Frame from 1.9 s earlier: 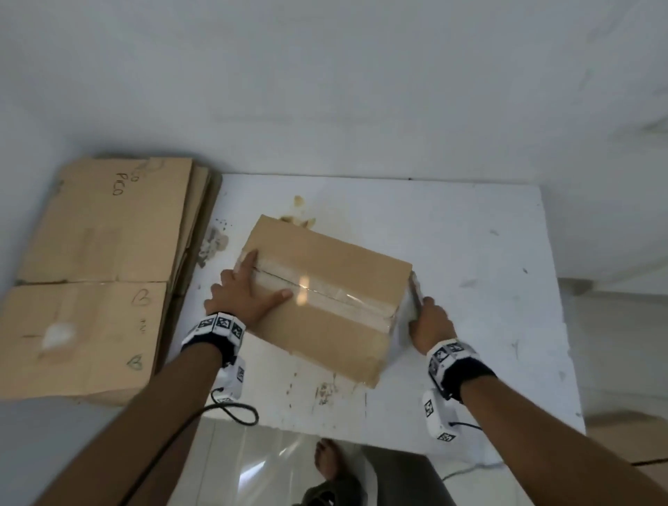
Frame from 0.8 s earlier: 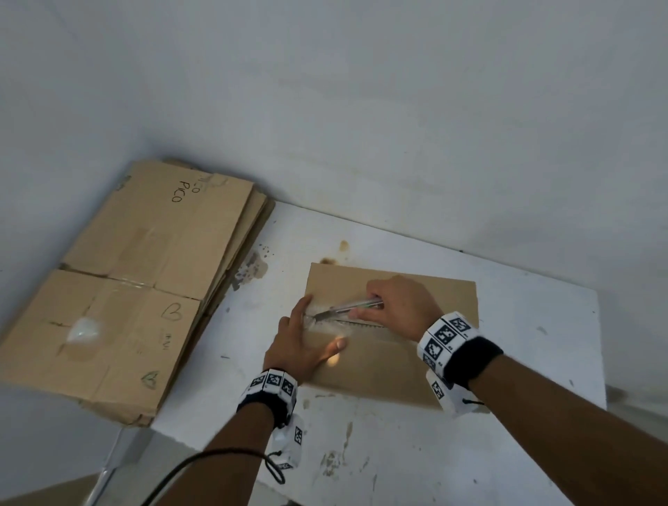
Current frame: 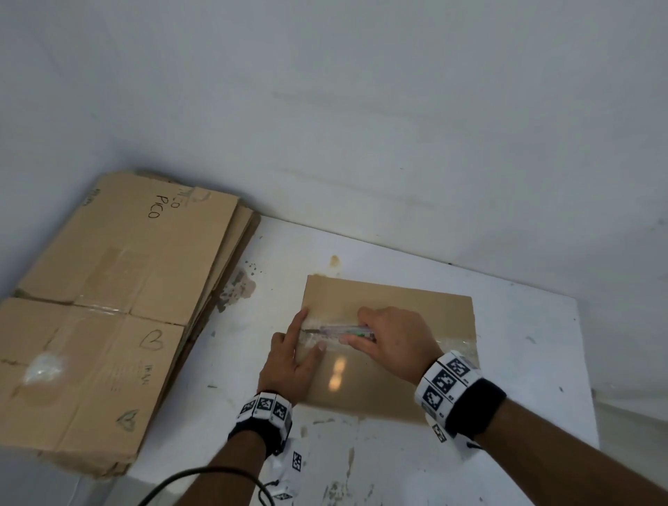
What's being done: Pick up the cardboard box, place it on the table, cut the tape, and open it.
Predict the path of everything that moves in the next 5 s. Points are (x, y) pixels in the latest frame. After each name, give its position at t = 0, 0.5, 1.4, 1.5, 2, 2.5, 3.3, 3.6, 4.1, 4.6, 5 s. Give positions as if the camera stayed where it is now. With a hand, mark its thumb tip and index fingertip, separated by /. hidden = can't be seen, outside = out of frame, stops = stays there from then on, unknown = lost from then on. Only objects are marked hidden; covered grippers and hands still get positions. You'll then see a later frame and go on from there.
cardboard box marked PICO: (386, 347) (386, 350) (397, 350) (398, 350) (406, 350) (413, 353) (402, 353) (401, 353) (400, 353) (399, 353) (412, 344)
utility knife with green and yellow handle: (350, 332) (401, 339) (533, 358) (525, 358) (524, 384) (523, 391) (515, 387) (519, 386) (512, 375) (511, 368) (561, 383)
left hand: (323, 340)/(305, 306) (321, 342)/(306, 309) (437, 367)/(408, 348) (438, 363)/(407, 347) (436, 359)/(407, 350) (440, 360)/(412, 352) (430, 351)/(417, 324) (429, 349)/(417, 323) (428, 347)/(416, 323) (427, 351)/(416, 324) (418, 329)/(407, 306)
right hand: (342, 334)/(365, 331) (394, 342)/(418, 340) (529, 355)/(526, 353) (528, 357)/(526, 358) (529, 386)/(521, 388) (527, 392)/(521, 401) (520, 391)/(515, 405) (527, 390)/(520, 407) (519, 379)/(511, 398) (519, 372)/(506, 387) (550, 386)/(555, 376)

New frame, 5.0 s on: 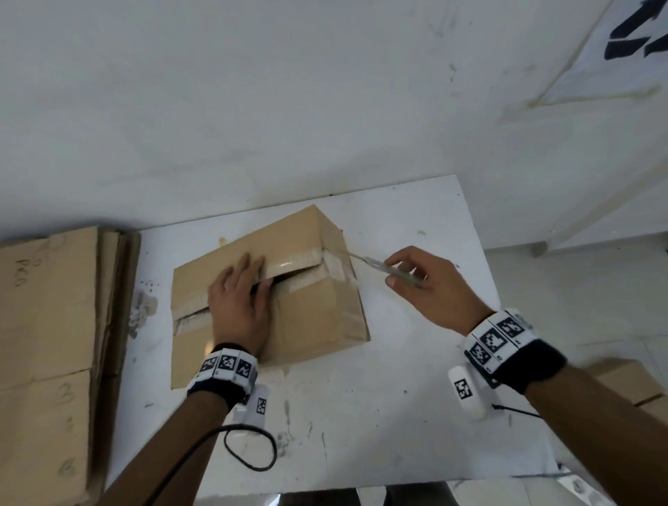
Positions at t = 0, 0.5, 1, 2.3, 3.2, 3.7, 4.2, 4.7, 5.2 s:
cardboard box marked PICO: (271, 295) (251, 300) (268, 305) (284, 346) (289, 345) (213, 342) (213, 345) (216, 344) (201, 346)
utility knife with green and yellow handle: (395, 271) (325, 247) (352, 276) (324, 321) (342, 190) (322, 333) (330, 332) (349, 313) (321, 330)
left hand: (264, 280)/(259, 262) (219, 295)/(217, 270) (264, 292)/(263, 272) (284, 347)/(221, 304) (274, 341)/(229, 293) (238, 329)/(238, 306) (240, 330)/(235, 307) (266, 341)/(261, 330) (236, 310)/(225, 325)
right hand: (387, 278)/(387, 268) (338, 244)/(329, 248) (343, 264)/(355, 277) (328, 330)/(332, 326) (343, 195)/(361, 200) (319, 316)/(319, 329) (323, 314)/(325, 331) (356, 310)/(362, 325) (325, 334)/(322, 321)

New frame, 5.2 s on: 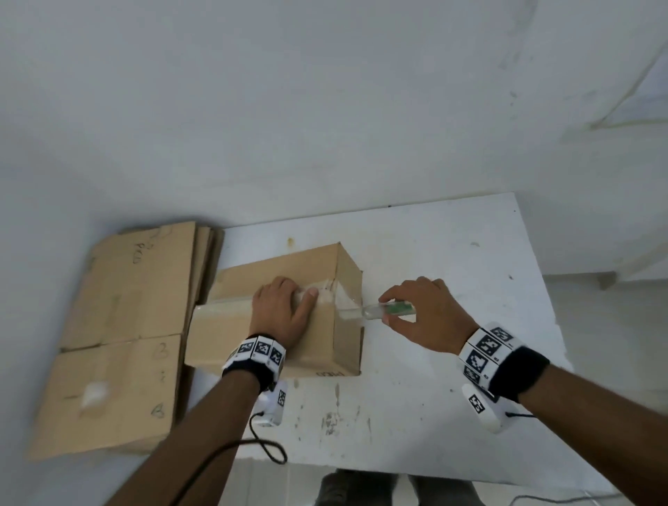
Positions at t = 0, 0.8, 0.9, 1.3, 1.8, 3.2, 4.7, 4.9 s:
cardboard box marked PICO: (280, 315) (291, 320) (290, 316) (293, 308) (300, 314) (198, 288) (220, 283) (220, 294)
utility knife with green and yellow handle: (382, 310) (384, 289) (390, 280) (428, 308) (423, 322) (409, 333) stops
left hand: (310, 288)/(297, 302) (325, 297)/(310, 311) (324, 295)/(308, 309) (329, 334)/(325, 338) (313, 357)/(297, 347) (247, 360)/(203, 320) (250, 358)/(208, 294) (236, 346)/(216, 300)
right hand: (384, 315)/(381, 305) (376, 289)/(382, 285) (392, 283)/(395, 285) (424, 343)/(426, 295) (397, 339)/(408, 332) (201, 307)/(221, 292) (215, 315)/(257, 273) (229, 327)/(265, 283)

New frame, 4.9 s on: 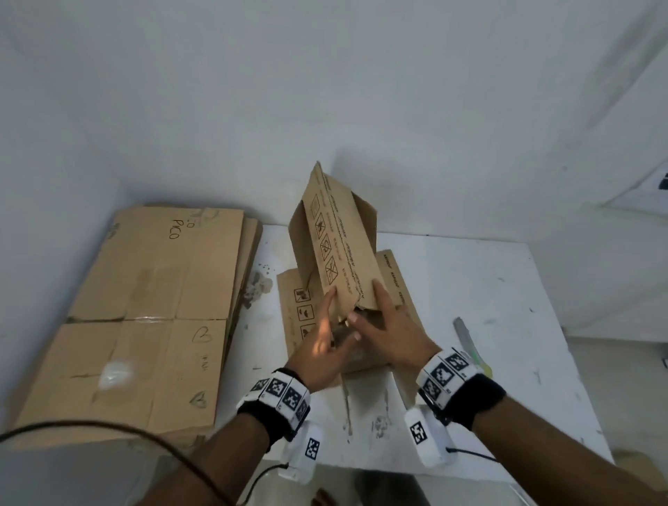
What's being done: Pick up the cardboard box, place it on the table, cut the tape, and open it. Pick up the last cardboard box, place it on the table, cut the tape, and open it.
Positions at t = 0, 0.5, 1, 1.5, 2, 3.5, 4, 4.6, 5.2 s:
cardboard box marked PICO: (339, 276) (353, 272) (347, 311) (354, 319) (350, 309) (223, 287) (155, 321) hidden hidden
left hand: (360, 327)/(335, 281) (345, 324)/(333, 334) (307, 327)/(286, 350) (342, 336)/(317, 302) (341, 299)/(318, 249) (132, 347)/(91, 330) (184, 404)/(155, 383) outside/(407, 500) outside
right hand: (350, 309)/(373, 275) (389, 275)/(394, 310) (388, 281)/(404, 307) (368, 344)/(376, 302) (363, 274)/(380, 248) (296, 291)/(307, 284) (262, 345)/(270, 333) outside outside

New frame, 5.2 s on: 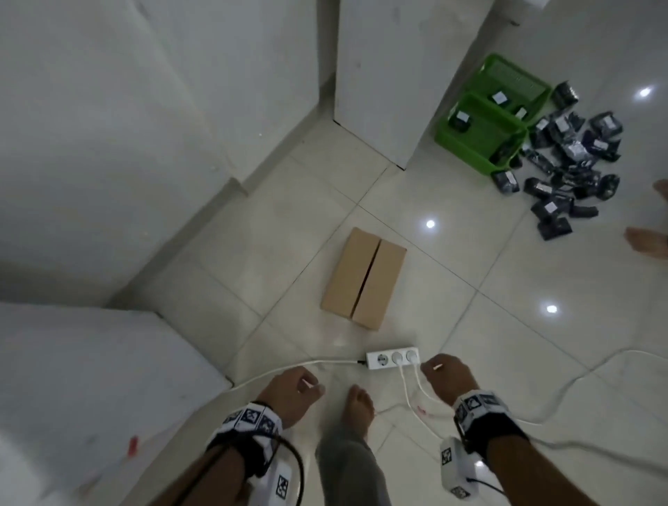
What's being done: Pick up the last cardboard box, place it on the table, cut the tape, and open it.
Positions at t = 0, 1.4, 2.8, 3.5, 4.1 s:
small taped cardboard box: (364, 279) hidden outside outside outside

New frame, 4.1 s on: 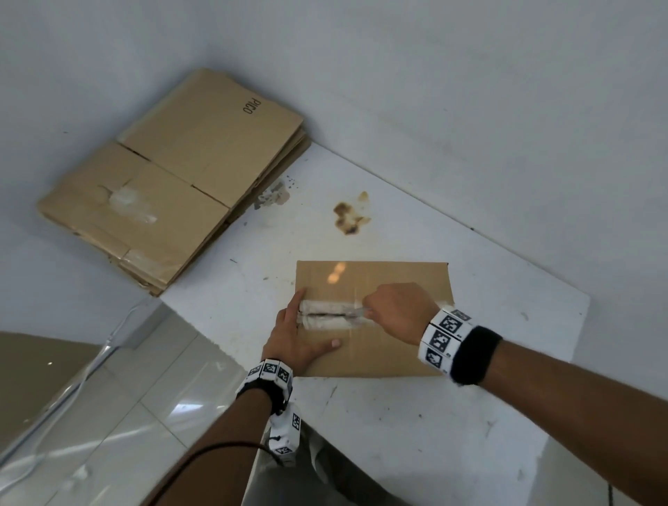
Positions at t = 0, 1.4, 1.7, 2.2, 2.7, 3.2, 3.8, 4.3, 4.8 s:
small taped cardboard box: (373, 318) (379, 316) (381, 315) (380, 314) (384, 313) (383, 320) (385, 321) (386, 315) (389, 311)
utility knife with green and yellow handle: (358, 312) (470, 331) (500, 329) (467, 324) (469, 321) (468, 323) (476, 335) (469, 332) (469, 338)
left hand: (340, 342)/(303, 290) (428, 371)/(395, 319) (415, 317)/(401, 305) (410, 308)/(410, 287) (408, 308)/(416, 286) (414, 320)/(422, 262) (413, 313)/(422, 260) (434, 330)/(437, 297) (452, 361)/(438, 304)
right hand: (364, 306)/(375, 310) (502, 329)/(484, 323) (524, 326)/(516, 322) (501, 326)/(494, 329) (505, 322)/(497, 320) (510, 327)/(501, 330) (519, 333)/(511, 332) (496, 333)/(490, 329) (501, 341)/(493, 335)

